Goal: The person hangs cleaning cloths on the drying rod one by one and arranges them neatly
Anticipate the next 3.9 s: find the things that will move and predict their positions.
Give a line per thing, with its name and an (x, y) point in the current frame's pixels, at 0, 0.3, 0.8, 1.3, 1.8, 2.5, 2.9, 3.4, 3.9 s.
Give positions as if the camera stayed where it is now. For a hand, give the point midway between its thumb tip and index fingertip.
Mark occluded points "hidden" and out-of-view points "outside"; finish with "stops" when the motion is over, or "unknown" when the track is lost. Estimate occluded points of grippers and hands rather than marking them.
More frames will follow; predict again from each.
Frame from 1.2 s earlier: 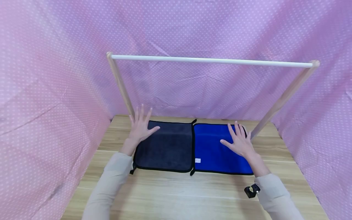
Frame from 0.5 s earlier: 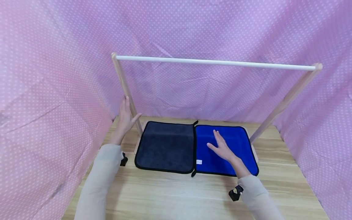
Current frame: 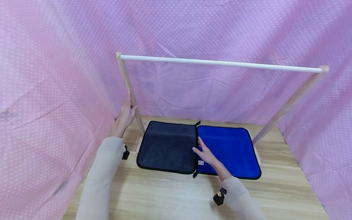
dark gray cleaning cloth: (169, 147) (169, 147) (169, 147) (168, 147) (167, 145) (174, 144) (179, 136) (179, 126) (179, 112)
right hand: (196, 143) (192, 146) (192, 146) (190, 147) (187, 144) (183, 130) (189, 125) (191, 113) (191, 98)

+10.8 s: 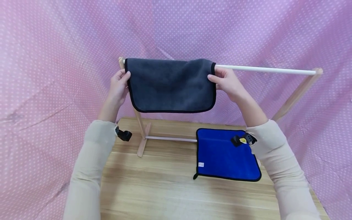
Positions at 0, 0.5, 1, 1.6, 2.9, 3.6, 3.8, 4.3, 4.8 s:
left hand: (129, 70) (128, 71) (125, 71) (123, 70) (124, 81) (129, 100) (128, 103) (131, 108) (136, 109)
right hand: (206, 72) (207, 71) (200, 78) (206, 71) (209, 80) (207, 98) (208, 102) (212, 110) (215, 116)

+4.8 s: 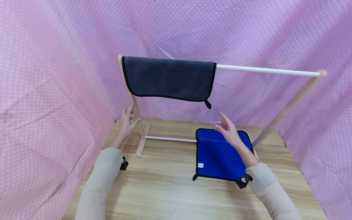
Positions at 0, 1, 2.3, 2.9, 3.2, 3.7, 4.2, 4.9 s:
right hand: (218, 119) (230, 138) (256, 156) (256, 156) (255, 157) (249, 160) (247, 155) (246, 144)

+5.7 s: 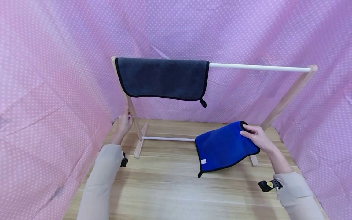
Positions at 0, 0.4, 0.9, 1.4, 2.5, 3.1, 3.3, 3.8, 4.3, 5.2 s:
blue cleaning cloth: (226, 147) (229, 144) (238, 132) (243, 116) (255, 88) (252, 87) stops
left hand: (128, 107) (127, 107) (127, 108) (127, 107) (127, 107) (128, 107) (128, 108) (152, 118) (201, 128) (220, 116)
right hand: (241, 130) (241, 125) (253, 113) (262, 94) (278, 49) stops

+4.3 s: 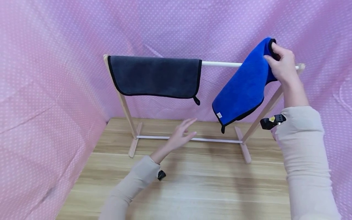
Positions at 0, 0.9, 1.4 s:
left hand: (195, 127) (213, 115) (216, 107)

